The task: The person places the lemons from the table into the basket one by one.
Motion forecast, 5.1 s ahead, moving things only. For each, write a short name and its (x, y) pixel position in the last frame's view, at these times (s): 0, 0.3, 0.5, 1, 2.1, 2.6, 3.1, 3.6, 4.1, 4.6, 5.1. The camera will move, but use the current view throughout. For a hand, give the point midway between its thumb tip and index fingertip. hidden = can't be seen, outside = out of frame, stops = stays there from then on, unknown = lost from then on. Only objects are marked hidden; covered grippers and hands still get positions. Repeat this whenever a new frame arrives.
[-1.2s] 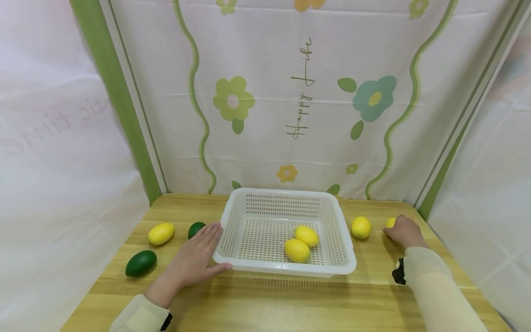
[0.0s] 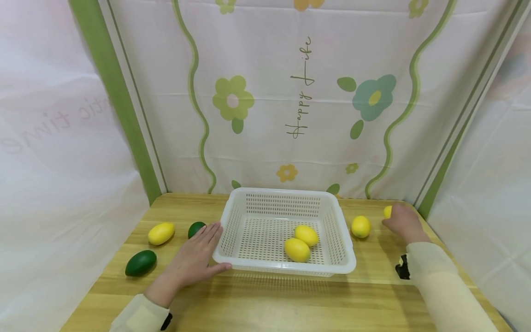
yellow lemon: (390, 214) (388, 210) (385, 207) (379, 206) (364, 203) (355, 202) (341, 205) (330, 210) (321, 215) (317, 219) (318, 221)
right hand: (392, 221) (391, 215) (389, 211) (385, 208) (370, 204) (361, 203) (347, 205) (335, 209) (324, 217) (319, 222) (321, 224)

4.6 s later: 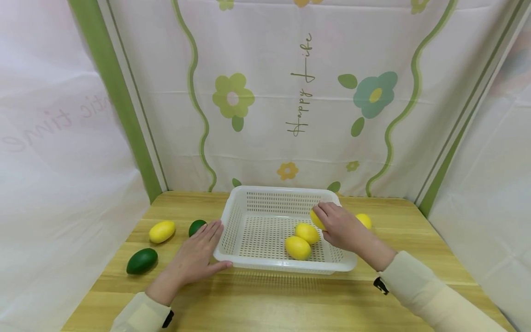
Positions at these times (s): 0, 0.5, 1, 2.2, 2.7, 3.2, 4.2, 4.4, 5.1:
right hand: (320, 220) (322, 222) (322, 224) (322, 222) (319, 223) (320, 221) (333, 204) (339, 202) (356, 197)

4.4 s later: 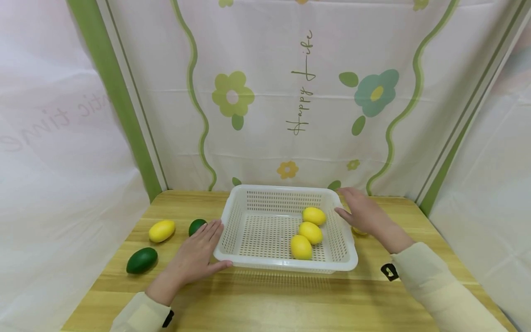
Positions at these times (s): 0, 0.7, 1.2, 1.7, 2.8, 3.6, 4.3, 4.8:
yellow lemon: (360, 231) (360, 231) (360, 231) (360, 231) (356, 221) stops
right hand: (340, 201) (357, 196) (363, 200) (361, 207) (355, 217) (357, 224) (357, 225) (361, 223)

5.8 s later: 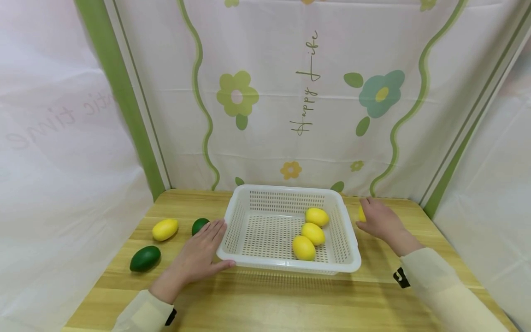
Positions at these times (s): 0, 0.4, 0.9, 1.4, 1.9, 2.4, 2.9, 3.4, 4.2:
yellow lemon: (363, 214) (365, 212) (362, 211) (358, 212) (351, 213) (344, 217) (336, 223) (328, 231) (324, 234)
right hand: (362, 214) (364, 213) (361, 211) (356, 209) (349, 211) (341, 214) (332, 220) (323, 228) (319, 234)

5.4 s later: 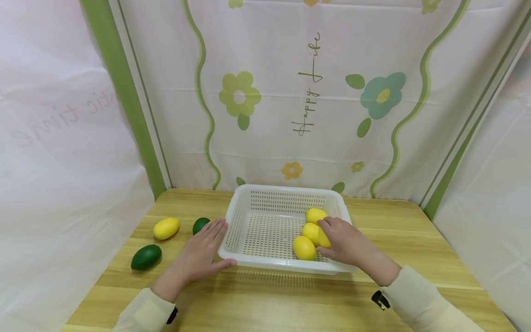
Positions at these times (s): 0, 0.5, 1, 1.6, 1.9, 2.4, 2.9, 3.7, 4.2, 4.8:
yellow lemon: (324, 237) (325, 239) (325, 240) (324, 248) (322, 255) stops
right hand: (319, 239) (319, 241) (320, 242) (321, 242) (322, 237) (325, 233) (328, 228) (340, 228) (345, 231) (349, 241)

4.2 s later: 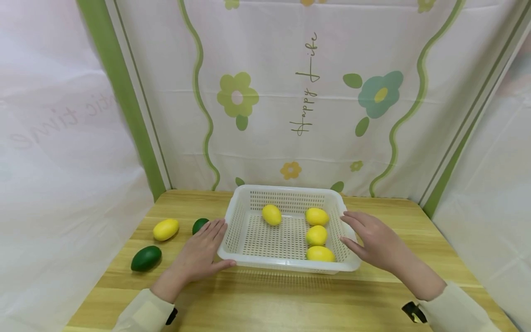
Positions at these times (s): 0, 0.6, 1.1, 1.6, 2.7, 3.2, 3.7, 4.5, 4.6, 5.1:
right hand: (344, 230) (348, 240) (351, 246) (351, 252) stops

